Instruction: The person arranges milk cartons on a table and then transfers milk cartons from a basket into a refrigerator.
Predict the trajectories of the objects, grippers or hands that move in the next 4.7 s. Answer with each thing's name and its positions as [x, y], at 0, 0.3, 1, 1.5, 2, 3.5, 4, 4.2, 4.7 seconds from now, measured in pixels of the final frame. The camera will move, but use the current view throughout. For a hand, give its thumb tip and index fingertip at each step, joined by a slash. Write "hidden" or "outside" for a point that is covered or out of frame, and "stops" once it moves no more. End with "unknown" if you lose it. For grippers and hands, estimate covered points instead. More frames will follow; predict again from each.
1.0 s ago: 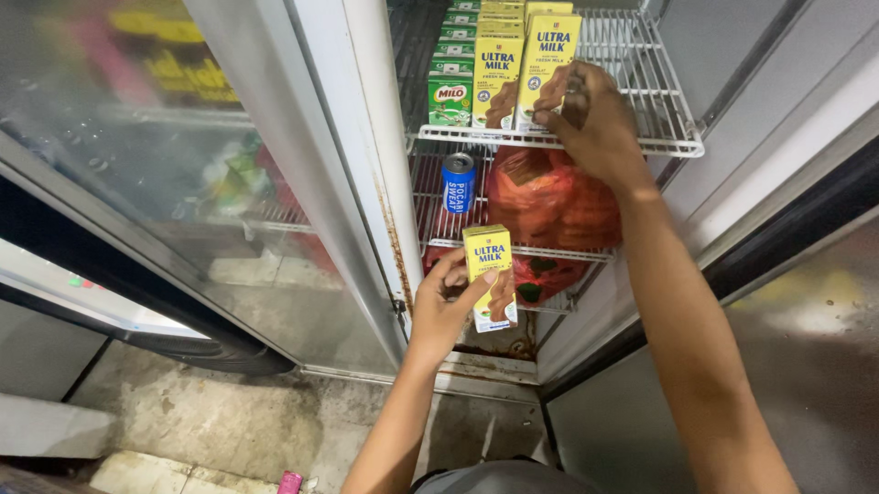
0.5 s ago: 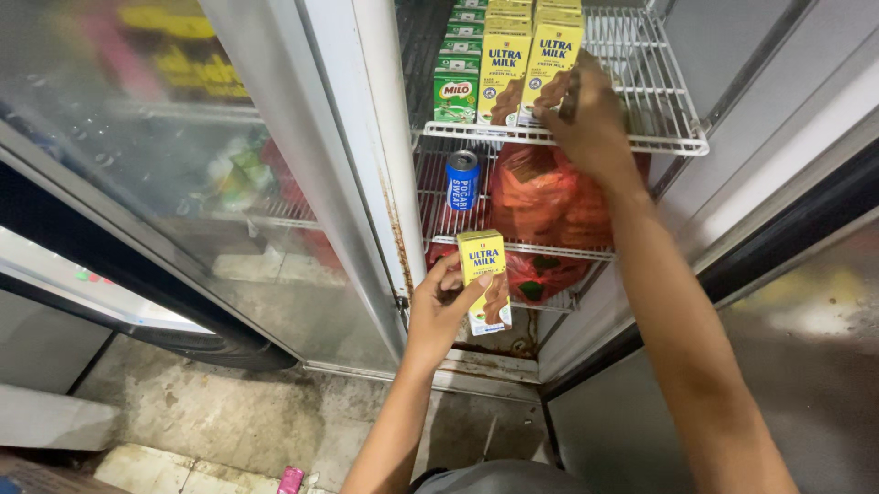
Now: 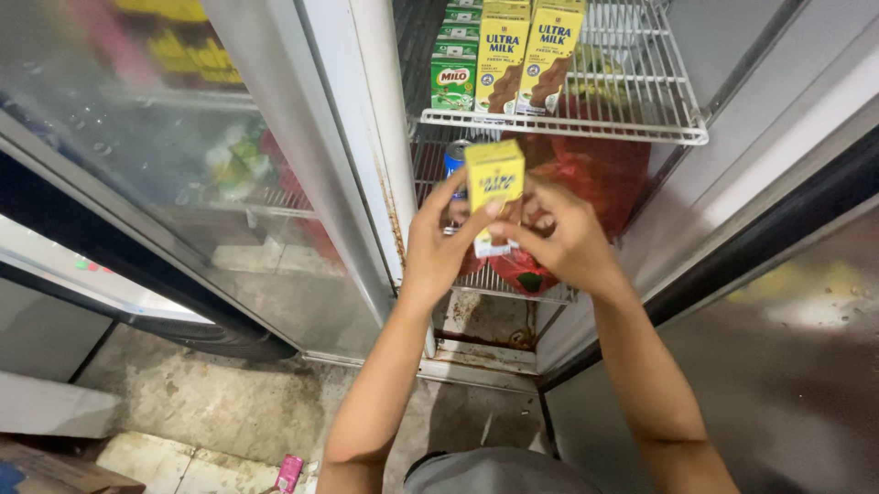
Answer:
yellow Ultra Milk carton: [496, 196] [586, 54] [550, 59] hidden hidden hidden hidden hidden hidden
left hand: [494, 210]/[470, 164] [503, 144]/[493, 92] [510, 161]/[491, 116] [339, 328]/[309, 294] outside outside outside outside outside
right hand: [503, 230]/[511, 196] [559, 90]/[582, 63] [542, 85]/[561, 50] [379, 286]/[376, 257] outside outside outside outside outside

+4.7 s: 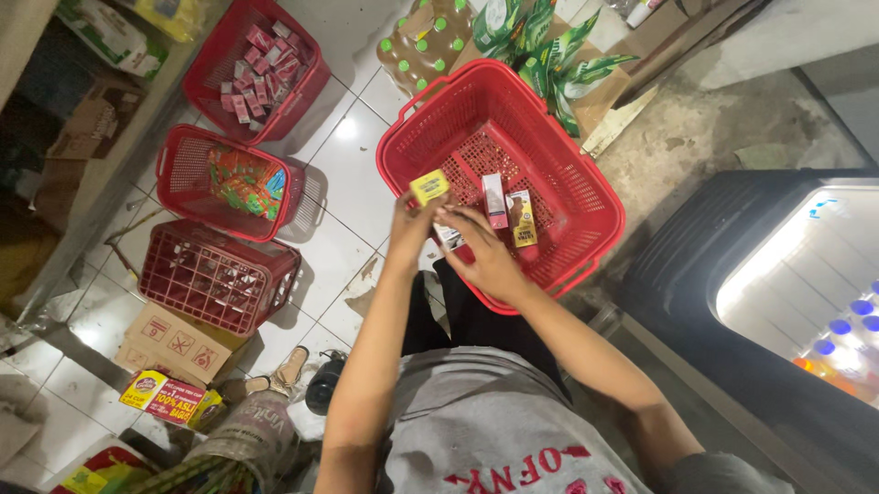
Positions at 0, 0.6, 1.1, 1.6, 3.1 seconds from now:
yellow Ultra Milk carton: [438, 207] [390, 236] [363, 252] [330, 261] outside
yellow Ultra Milk carton: [522, 220] [517, 222] [514, 219] [439, 197] outside
left hand: [441, 198]/[425, 187] [388, 232]/[376, 216] [364, 249]/[345, 224] [330, 263]/[313, 232] outside/[149, 478]
right hand: [447, 254]/[445, 212] [504, 208]/[531, 176] [499, 224]/[522, 188] [459, 194]/[438, 181] [209, 480]/[201, 441]

